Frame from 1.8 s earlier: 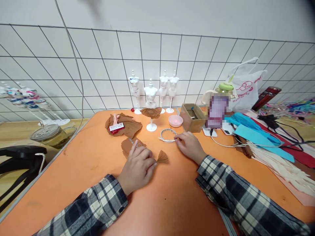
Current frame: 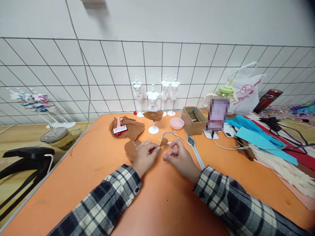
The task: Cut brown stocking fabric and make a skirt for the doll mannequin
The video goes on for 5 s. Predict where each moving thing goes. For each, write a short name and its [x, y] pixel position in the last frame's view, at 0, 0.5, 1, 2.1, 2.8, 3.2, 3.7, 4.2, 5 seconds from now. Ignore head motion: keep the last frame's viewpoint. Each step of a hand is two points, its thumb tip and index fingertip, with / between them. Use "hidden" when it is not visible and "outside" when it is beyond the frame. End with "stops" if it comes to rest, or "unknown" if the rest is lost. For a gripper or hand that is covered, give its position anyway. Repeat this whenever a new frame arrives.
small gathered brown fabric piece: [164, 142] [170, 146] [172, 148] [166, 142] [175, 166] [176, 173] [167, 151] [166, 141] [173, 178]
short thin white wire: [169, 144] hidden hidden [164, 153] [171, 161] [169, 158] [167, 155] [165, 151] hidden
left hand: [159, 148]/[160, 151] [164, 152]/[165, 156] [165, 153]/[167, 154] [160, 146]/[162, 152] [166, 166]/[164, 171] [168, 173]/[167, 178] [162, 158]/[161, 163] [163, 147]/[164, 154] [166, 176]/[166, 183]
right hand: [164, 157]/[169, 148] [165, 152]/[166, 147] [165, 153]/[168, 152] [167, 155]/[167, 154] [170, 161]/[171, 160] [171, 166]/[170, 165] [168, 157]/[170, 159] [167, 152]/[166, 153] [169, 175]/[169, 173]

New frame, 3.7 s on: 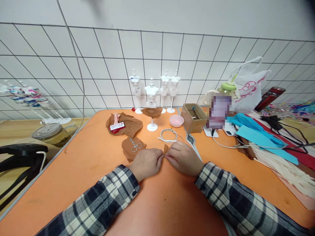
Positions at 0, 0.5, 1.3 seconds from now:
small gathered brown fabric piece: [165, 149] [164, 139] [172, 177]
left hand: [160, 156]/[159, 161] [161, 145]/[162, 152] [163, 175]/[164, 182]
right hand: [167, 156]/[169, 158] [165, 150]/[164, 151] [167, 174]/[167, 172]

